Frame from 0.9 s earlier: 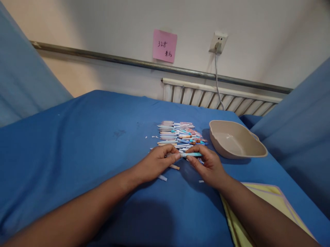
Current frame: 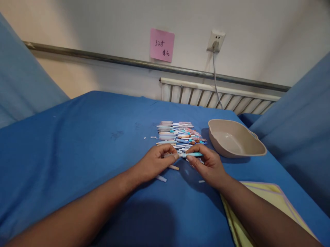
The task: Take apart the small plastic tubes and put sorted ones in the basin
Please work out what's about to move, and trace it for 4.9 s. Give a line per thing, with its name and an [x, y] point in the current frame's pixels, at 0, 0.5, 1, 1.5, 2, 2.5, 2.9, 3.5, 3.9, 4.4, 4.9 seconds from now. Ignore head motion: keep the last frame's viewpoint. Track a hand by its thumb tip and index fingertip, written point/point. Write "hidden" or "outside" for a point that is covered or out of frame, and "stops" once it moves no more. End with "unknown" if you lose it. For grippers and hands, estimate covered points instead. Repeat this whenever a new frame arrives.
teal pen barrel: [193, 155] [192, 156] [190, 157] [188, 155] [181, 158] [183, 161] [183, 162] [188, 163] [183, 161] [187, 161] [191, 160]
left hand: [182, 156]/[179, 159] [177, 162]/[179, 162] [174, 160]/[176, 164] [174, 160]/[176, 163] [176, 164]/[177, 166] [176, 165]/[180, 166] [175, 166]/[177, 168] [176, 166]/[178, 166] [174, 165]/[177, 165] [180, 166]/[185, 159] [176, 163]/[179, 162]
right hand: [188, 158]/[187, 156] [188, 159]/[186, 158] [187, 158]/[183, 157] [187, 159]/[184, 154] [188, 162]/[183, 160] [186, 165]/[182, 161] [184, 165]/[183, 165] [182, 165]/[183, 166] [185, 163]/[186, 168] [184, 162]/[185, 167] [183, 162]/[185, 163]

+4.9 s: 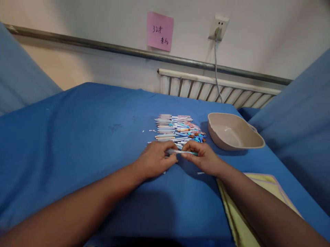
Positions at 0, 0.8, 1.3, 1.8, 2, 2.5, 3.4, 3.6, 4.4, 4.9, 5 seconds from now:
teal pen barrel: [189, 153] hidden hidden [188, 167] stops
translucent pink pen barrel: hidden hidden hidden hidden hidden hidden [196, 136] [194, 136] [183, 148] stops
translucent grey pen tip section: [173, 151] [166, 141] [165, 140] [166, 141] [166, 141] [164, 140] [162, 140] [161, 140] [166, 145] stops
thin white pen refill: hidden [181, 140] [179, 138] [180, 139] [180, 139] [178, 139] [177, 138] [176, 139] [177, 146] stops
left hand: [174, 156]/[178, 155] [171, 142]/[170, 145] [172, 141]/[170, 142] [173, 142]/[171, 144] [173, 142]/[171, 144] [169, 141]/[169, 143] [166, 141]/[167, 144] [166, 141]/[166, 144] [170, 148]/[172, 150] [173, 150]/[175, 151] [174, 150]/[175, 151]
right hand: [182, 155]/[184, 156] [195, 144]/[197, 147] [189, 157]/[191, 159] [192, 155]/[195, 159] [195, 160]/[199, 161] [195, 148]/[196, 149] [198, 142]/[195, 142] [198, 142]/[195, 142] [189, 150]/[184, 149] stops

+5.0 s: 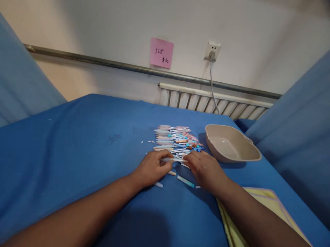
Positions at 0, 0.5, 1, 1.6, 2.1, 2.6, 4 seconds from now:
translucent pink pen barrel: [183, 161] [182, 163] [186, 162] [195, 149] [192, 150] [196, 148] [195, 148]
translucent grey pen tip section: [167, 159] [167, 160] [170, 160] [172, 154] [173, 156] [173, 159] [170, 158]
thin white pen refill: [176, 160] [175, 161] [177, 157] [180, 152] stops
left hand: [173, 163]/[174, 164] [172, 164]/[174, 166] [177, 162]/[180, 164] [175, 155]/[168, 164] [176, 155]/[175, 161] [176, 158]/[178, 158] [176, 158]/[171, 164]
right hand: [187, 163]/[185, 164] [185, 165]/[182, 166] [185, 165]/[185, 161] [190, 152]/[189, 148] [188, 153]/[186, 150] [194, 150]/[194, 147] [192, 152]/[191, 148]

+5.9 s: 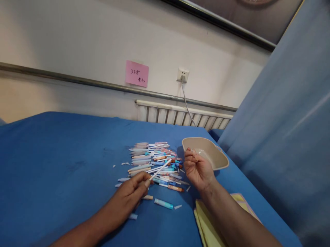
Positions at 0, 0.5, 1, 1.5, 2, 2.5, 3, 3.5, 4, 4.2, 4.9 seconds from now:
translucent pink pen barrel: [196, 156] [192, 158] [165, 188] [180, 163] [182, 160] [172, 174] [170, 179] [171, 177] [169, 182] [166, 184] [162, 189]
translucent grey pen tip section: [148, 182] [147, 182] [142, 177] [143, 178] [144, 185] [143, 189] [145, 193] [146, 192] [147, 193] stops
thin white pen refill: [160, 169] [160, 169] [155, 161] [157, 166] [161, 174] [156, 182] [157, 187] [157, 185] [156, 188] hidden hidden
left hand: [153, 181]/[151, 189] [152, 180]/[151, 187] [147, 174]/[145, 180] [149, 177]/[147, 183] [148, 185]/[148, 191] [149, 191]/[149, 194] [149, 195]/[152, 199] [150, 192]/[151, 198] [150, 196]/[152, 199] [151, 197]/[152, 201] [151, 200]/[154, 200]
right hand: [189, 151]/[192, 148] [188, 151]/[190, 151] [166, 188]/[162, 188] [179, 162]/[179, 159] [184, 157]/[185, 154] [169, 175]/[171, 174] [166, 184]/[167, 182] [165, 181]/[170, 177] [166, 188]/[166, 185] [167, 188]/[165, 186] [163, 192]/[164, 192]

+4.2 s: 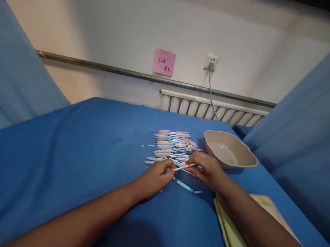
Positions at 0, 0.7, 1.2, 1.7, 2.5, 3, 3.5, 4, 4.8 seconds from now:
translucent pink pen barrel: [188, 166] [183, 169] [181, 167] [192, 161] [193, 157] [191, 159] [210, 149] [190, 173] [192, 180]
translucent grey pen tip section: [170, 171] [171, 171] [170, 169] [170, 167] [175, 170] [174, 172] [169, 166] [164, 158] [165, 156]
thin white pen refill: hidden hidden hidden hidden hidden hidden [186, 159] [176, 148] [175, 147]
left hand: [173, 173]/[174, 177] [173, 176]/[175, 177] [172, 174]/[174, 173] [173, 168]/[174, 172] [178, 171]/[178, 177] [178, 171]/[179, 177] [175, 166]/[175, 170] [169, 157]/[169, 161] [169, 156]/[168, 160]
right hand: [188, 169]/[186, 167] [184, 172]/[184, 173] [183, 168]/[183, 173] [186, 163]/[188, 164] [186, 158]/[190, 163] [184, 161]/[189, 165] [204, 146]/[205, 152] [190, 177]/[191, 177] [184, 170]/[183, 171]

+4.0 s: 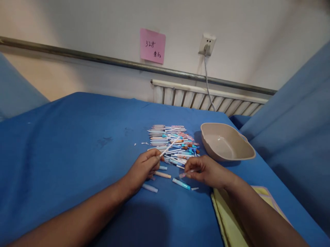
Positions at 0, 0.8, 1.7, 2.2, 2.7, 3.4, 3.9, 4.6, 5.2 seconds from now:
translucent pink pen barrel: [186, 174] [188, 182] stops
light blue pen barrel: hidden hidden [188, 153] [182, 165] [181, 164] [181, 161] [191, 151] [196, 146] [194, 148]
translucent grey pen tip section: [157, 158] [158, 157] [162, 166] [165, 171] [165, 172] [166, 170] [167, 168] [164, 165] [166, 168]
thin white pen refill: [170, 147] [169, 146] [174, 160] [183, 164] [183, 164] [183, 160] [179, 159] stops
left hand: [163, 158]/[163, 162] [163, 157]/[162, 160] [165, 167]/[166, 172] [169, 174]/[171, 174] [169, 173]/[170, 176] [173, 171]/[173, 172] [172, 166]/[173, 170] [172, 164]/[171, 166] [170, 167]/[173, 167]
right hand: [186, 176]/[187, 176] [180, 168]/[180, 168] [189, 152]/[189, 155] [179, 167]/[182, 165] [179, 164]/[184, 166] [184, 159]/[185, 159] [199, 146]/[197, 150] [205, 142]/[202, 145] [202, 144]/[199, 146]

